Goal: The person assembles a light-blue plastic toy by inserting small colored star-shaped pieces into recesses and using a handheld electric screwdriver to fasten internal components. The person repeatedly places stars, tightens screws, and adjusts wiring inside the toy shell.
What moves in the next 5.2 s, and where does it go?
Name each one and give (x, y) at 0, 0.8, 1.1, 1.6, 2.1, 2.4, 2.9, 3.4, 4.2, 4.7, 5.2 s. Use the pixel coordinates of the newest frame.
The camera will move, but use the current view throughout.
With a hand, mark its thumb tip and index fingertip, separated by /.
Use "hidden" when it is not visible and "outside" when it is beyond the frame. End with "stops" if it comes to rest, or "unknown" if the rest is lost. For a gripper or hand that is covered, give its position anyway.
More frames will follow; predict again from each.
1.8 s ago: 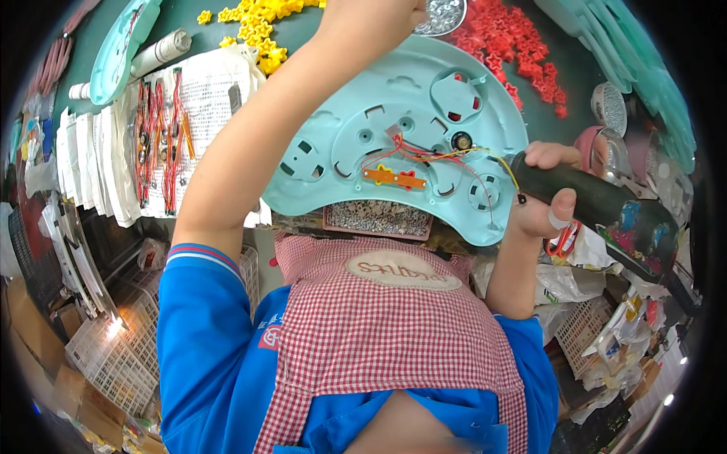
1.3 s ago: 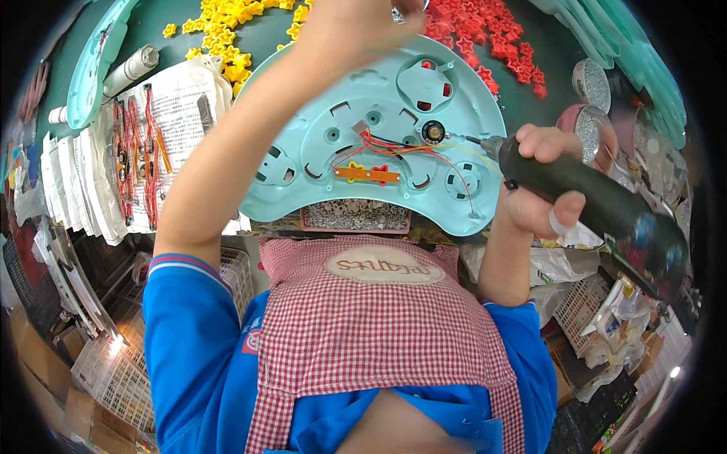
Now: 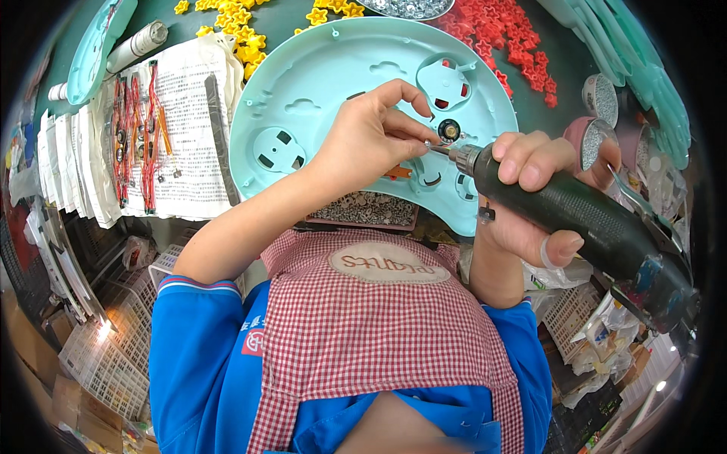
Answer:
black electric screwdriver: (585, 221) (575, 241) (575, 235) (574, 227) (546, 220) (534, 190) (626, 225) (568, 178) stops
wire harness with orange board and speaker: (403, 170) (403, 170) (403, 170) (403, 170) (403, 170) (403, 170) (427, 144) (406, 146) (379, 149) (326, 160) (367, 169)
left hand: (423, 147)/(422, 115) (418, 148)/(428, 139) (417, 150)/(425, 138) (416, 139)/(434, 126) (406, 155)/(415, 137) (411, 155)/(414, 139) (407, 143)/(404, 136) (404, 127)/(392, 127) (382, 104)/(378, 97) (329, 146)/(316, 84) (403, 122)/(406, 155)

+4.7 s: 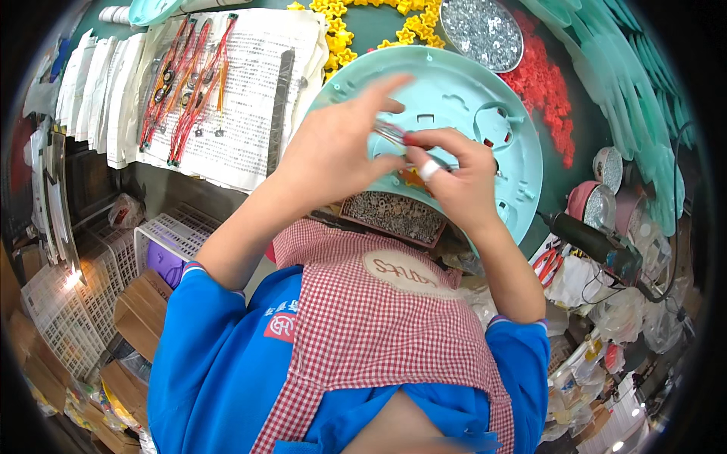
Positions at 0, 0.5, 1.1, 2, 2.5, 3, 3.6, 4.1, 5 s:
light-blue toy shell: (429, 123) (429, 123) (429, 123) (429, 123) (429, 123) (429, 123) (423, 139) (556, 41) (550, 57)
wire harness with orange board and speaker: (407, 159) (433, 178) (427, 177) (433, 176) (434, 180) (436, 183) (431, 181) hidden hidden
left hand: (398, 150)/(409, 93) (463, 149)/(456, 177) (405, 196)/(397, 142) (411, 197)/(413, 138) (407, 202)/(412, 141) (407, 195)/(405, 141) (370, 194)/(373, 186) (447, 32)/(463, 37) (522, 78)/outside
right hand: (409, 154)/(404, 135) (464, 140)/(453, 122) (431, 150)/(421, 140) (460, 152)/(458, 142) (475, 156)/(471, 144) (475, 174)/(470, 158) (529, 163)/(545, 141) (621, 156)/(604, 104) (601, 158)/(600, 119)

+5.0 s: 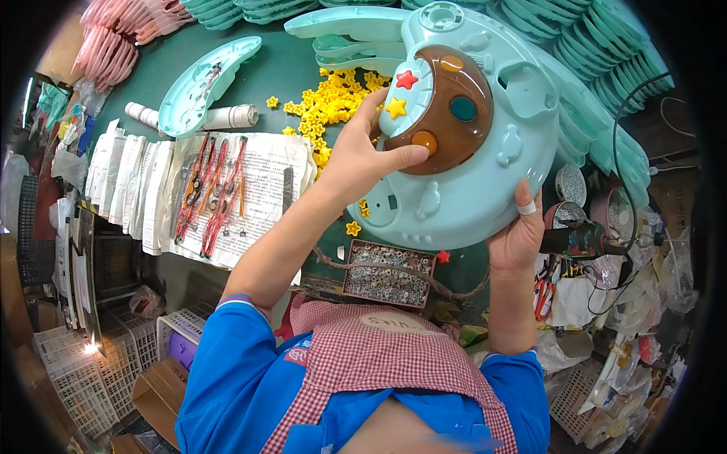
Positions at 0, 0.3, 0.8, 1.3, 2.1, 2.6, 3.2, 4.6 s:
light-blue toy shell: (460, 127) (463, 127) (454, 128) (386, 270) (386, 288) (384, 291) (378, 290) (397, 286)
left hand: (431, 157)/(394, 92) (433, 163)/(395, 91) (406, 169)/(380, 102) (362, 222)/(362, 198) (369, 254)/(363, 218) (373, 255)/(364, 220) (370, 257)/(359, 221) (381, 287)/(404, 244)
right hand: (522, 182)/(520, 151) (517, 191)/(523, 161) (521, 184)/(516, 150) (429, 231)/(401, 218) (434, 334)/(397, 246) (427, 344)/(404, 257) (425, 335)/(422, 242) (434, 259)/(419, 236)

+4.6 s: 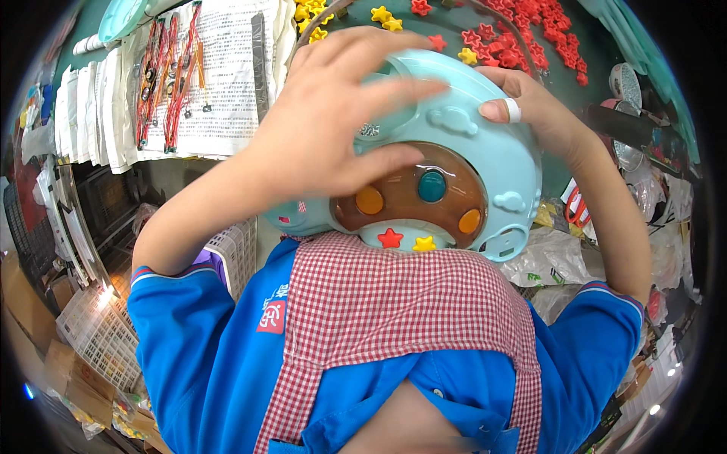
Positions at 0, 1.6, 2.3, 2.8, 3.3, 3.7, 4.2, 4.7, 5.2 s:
light-blue toy shell: (420, 153) (396, 83) (428, 25) (418, 43) (432, 50) outside outside outside outside
wire harness with orange board and speaker: hidden hidden (509, 47) (491, 45) (494, 81) (484, 5) hidden hidden hidden
left hand: (400, 153)/(439, 85) (307, 171)/(287, 130) (272, 11)/outside outside (283, 72)/(352, 50) (296, 67)/(311, 49) (98, 29)/(104, 28) (106, 32)/(99, 34) outside
right hand: (482, 116)/(451, 86) (562, 57)/(513, 16) outside outside (558, 59)/(499, 28) outside outside unknown

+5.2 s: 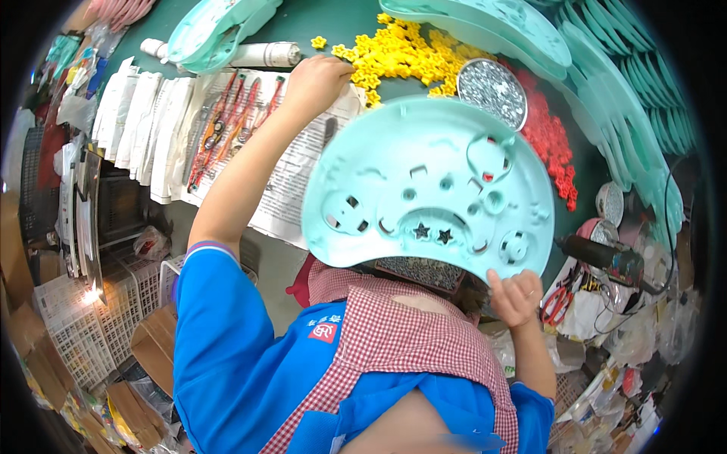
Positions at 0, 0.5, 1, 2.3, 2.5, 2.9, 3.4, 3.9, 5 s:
light-blue toy shell: (429, 184) (451, 198) stops
red plastic star: hidden hidden (510, 191) (457, 239) stops
left hand: (349, 77)/(350, 71) (424, 220)/(435, 217) (427, 236)/(434, 233) (414, 277)/(424, 276) (434, 224)/(437, 221) (438, 223)/(437, 218) (436, 220)/(437, 216) (438, 217)/(437, 213) (265, 162)/(263, 160)
right hand: (497, 281)/(491, 272) (531, 203)/(531, 199) (515, 196)/(514, 186) (436, 282)/(432, 274) (466, 249)/(468, 244) (466, 235)/(469, 229) (466, 235)/(470, 229) (466, 235)/(469, 230) (609, 288)/(620, 279)

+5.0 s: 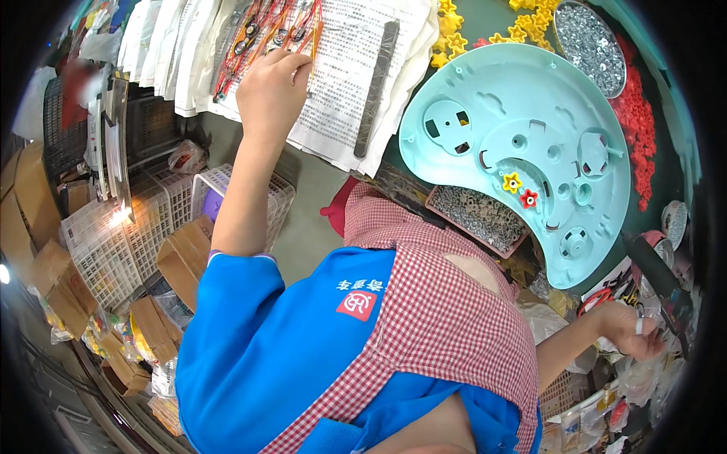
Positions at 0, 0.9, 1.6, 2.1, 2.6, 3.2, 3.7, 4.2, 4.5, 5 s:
black electric screwdriver: (659, 278) (647, 320) (644, 331) (617, 312) (562, 311) (554, 317) (600, 329) (606, 331) (611, 336) (623, 340)
wire harness with orange board and speaker: (304, 40) (321, 48) outside (483, 105) (463, 126) (475, 146) (473, 145) (469, 150) (469, 152) (469, 93)
left hand: (309, 65)/(305, 62) (334, 76)/(331, 72) unknown
right hand: (652, 323)/(662, 317) (643, 317)/(663, 280) (640, 335)/(661, 285) (591, 308)/(626, 224) (518, 287)/(573, 225) (513, 310)/(570, 248) (586, 371)/(645, 267) (578, 379)/(647, 273) (582, 380)/(653, 277) (601, 375)/(657, 295)

